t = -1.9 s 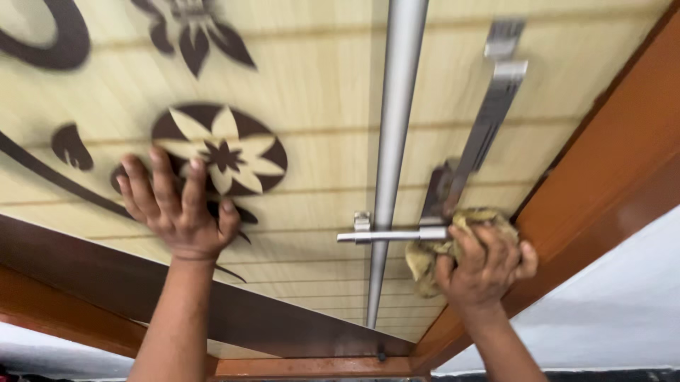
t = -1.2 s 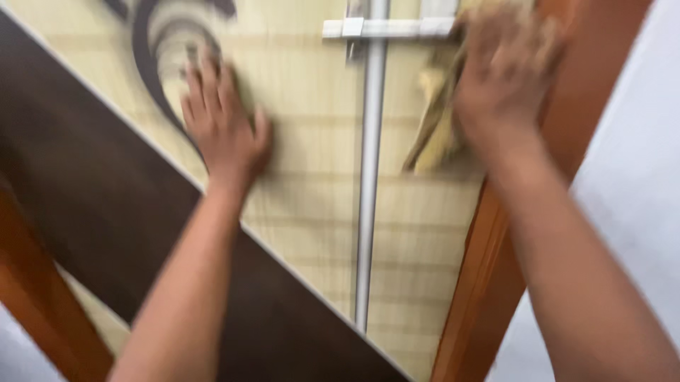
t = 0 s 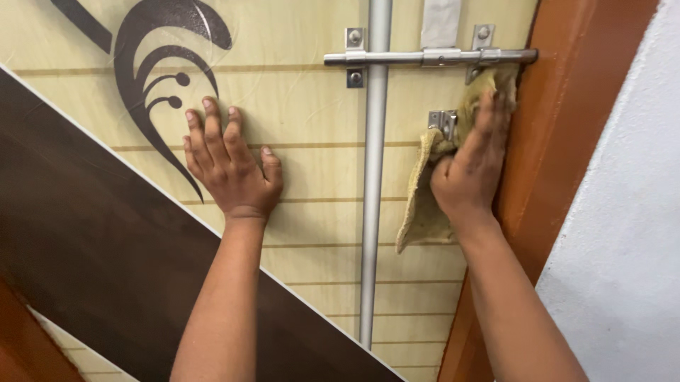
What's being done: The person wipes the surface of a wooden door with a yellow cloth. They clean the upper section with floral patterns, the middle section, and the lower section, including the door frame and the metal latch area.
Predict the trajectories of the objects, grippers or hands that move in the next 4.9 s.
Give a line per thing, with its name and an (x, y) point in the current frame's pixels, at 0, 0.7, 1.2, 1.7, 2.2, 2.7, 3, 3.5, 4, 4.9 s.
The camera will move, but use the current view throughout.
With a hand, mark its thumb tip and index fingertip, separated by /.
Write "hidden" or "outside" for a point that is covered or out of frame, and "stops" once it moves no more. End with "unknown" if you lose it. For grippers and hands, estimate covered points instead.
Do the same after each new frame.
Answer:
yellow cloth: (446, 164) (360, 168) (356, 256) (464, 144) (459, 167) (435, 243) (446, 207) (406, 240) (390, 210) (420, 208)
left hand: (264, 150)/(235, 111) (265, 150)/(239, 115) (267, 155)/(243, 121) stops
right hand: (461, 149)/(487, 92) (347, 130)/(405, 82) (335, 228)/(326, 200) (472, 111)/(470, 106) (478, 124)/(459, 110) (441, 224)/(438, 207) (447, 190)/(459, 178) (393, 225)/(424, 186) (382, 178)/(384, 145) (408, 201)/(386, 175)

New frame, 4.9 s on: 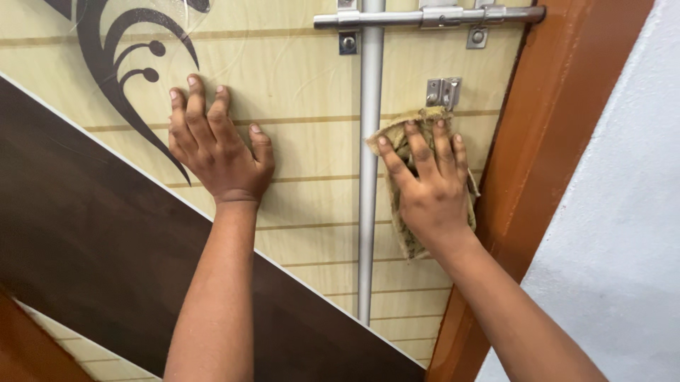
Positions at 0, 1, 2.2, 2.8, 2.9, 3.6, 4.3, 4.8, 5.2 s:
yellow cloth: (423, 178) (387, 221) (422, 216) (396, 218) (387, 207) (357, 128) (208, 168) (161, 113) outside
left hand: (251, 129)/(224, 91) (249, 124)/(220, 86) (243, 131)/(216, 92) (241, 130)/(212, 87) (241, 130)/(212, 87) (225, 149)/(212, 99) outside outside outside
right hand: (409, 172)/(386, 144) (361, 216)/(362, 174) (391, 194)/(414, 147) (370, 201)/(391, 156) (358, 187)/(375, 138) (320, 118)/(328, 50) (179, 157)/(177, 106) (148, 91)/(162, 30) outside

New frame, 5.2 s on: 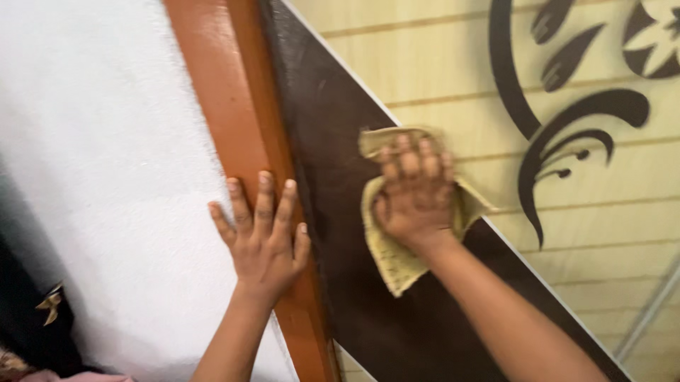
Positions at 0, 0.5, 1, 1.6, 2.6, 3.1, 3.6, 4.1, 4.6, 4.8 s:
yellow cloth: (412, 208) (375, 266) (426, 257) (607, 243) (418, 316) (517, 267) (395, 218) (676, 228) (561, 278) (470, 289)
left hand: (300, 223)/(290, 183) (319, 225)/(325, 204) (320, 227)/(325, 216) (308, 217)/(318, 201) (310, 226)/(318, 211) (311, 225)/(318, 211) (311, 227)/(314, 212) (300, 224)/(302, 212) stops
right hand: (386, 190)/(393, 146) (335, 254)/(330, 219) (392, 241)/(379, 212) (576, 219)/(622, 185) (391, 305)/(377, 284) (490, 245)/(522, 213) (364, 208)/(361, 168) (644, 202)/outside (542, 249)/(588, 227) (441, 268)/(467, 238)

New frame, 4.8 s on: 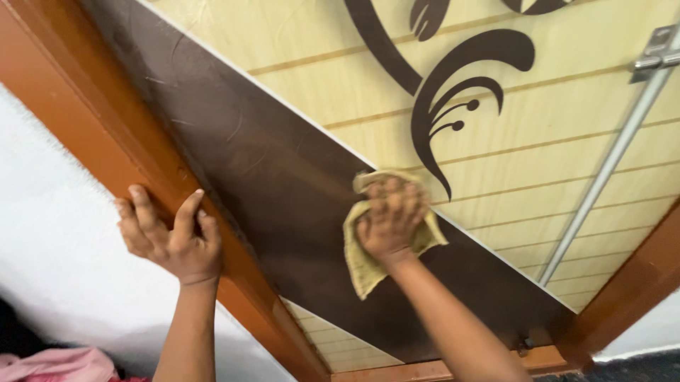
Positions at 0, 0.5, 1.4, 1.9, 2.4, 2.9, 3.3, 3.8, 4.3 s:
yellow cloth: (387, 230) (406, 271) (503, 178) (631, 200) (675, 168) (611, 199) (591, 160) (590, 239) (580, 169)
left hand: (200, 212)/(200, 198) (188, 219)/(189, 206) (432, 168)/(431, 113) (485, 141)/(470, 106) (482, 143)/(469, 109) (489, 142)/(485, 107) (494, 143)/(502, 108) (502, 145)/(504, 107) (501, 144)/(506, 107)
right hand: (362, 216)/(376, 184) (380, 263)/(366, 243) (458, 168)/(469, 124) (602, 172)/(665, 139) (655, 146)/outside (632, 181)/(671, 175) (583, 133)/(633, 106) (616, 220)/(637, 219) (575, 146)/(627, 122)

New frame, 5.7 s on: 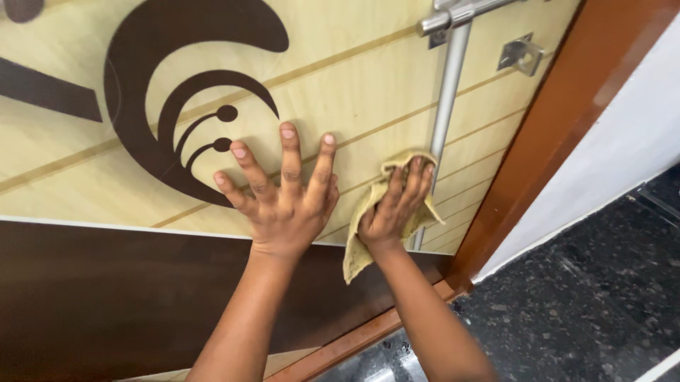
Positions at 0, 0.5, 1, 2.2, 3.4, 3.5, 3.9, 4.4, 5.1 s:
yellow cloth: (388, 212) (396, 261) (403, 193) (378, 189) (380, 192) (345, 226) (305, 308) (278, 235) (226, 310)
left hand: (324, 171)/(326, 133) (318, 170)/(327, 135) (312, 175)/(324, 142) (303, 180)/(313, 143) (116, 339)/(105, 311) (58, 366)/(31, 341) outside outside outside
right hand: (372, 200)/(402, 165) (389, 248)/(409, 228) (390, 170)/(423, 132) (354, 174)/(376, 134) (352, 174)/(386, 139) (320, 203)/(339, 171) (281, 307)/(267, 293) (251, 213)/(285, 165) (213, 303)/(195, 285)

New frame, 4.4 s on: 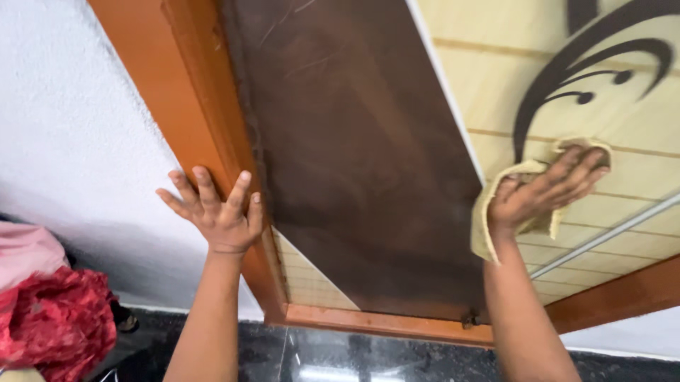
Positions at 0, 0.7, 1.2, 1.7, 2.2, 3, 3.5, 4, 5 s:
yellow cloth: (529, 199) (410, 234) (334, 203) (318, 264) (489, 220) (370, 198) (414, 220) (331, 189) (383, 200)
left hand: (255, 195)/(249, 172) (248, 199)/(245, 179) (242, 207)/(241, 187) (239, 206)/(237, 187) (237, 201)/(233, 180) (241, 204)/(243, 186) (244, 208)/(237, 191) (243, 206)/(241, 193) (253, 216)/(239, 194)
right hand: (520, 171)/(582, 148) (393, 223)/(402, 202) (297, 187)/(279, 162) (289, 261)/(274, 248) (472, 185)/(520, 177) (338, 185)/(339, 151) (374, 209)/(369, 186) (295, 179)/(286, 146) (344, 184)/(328, 159)

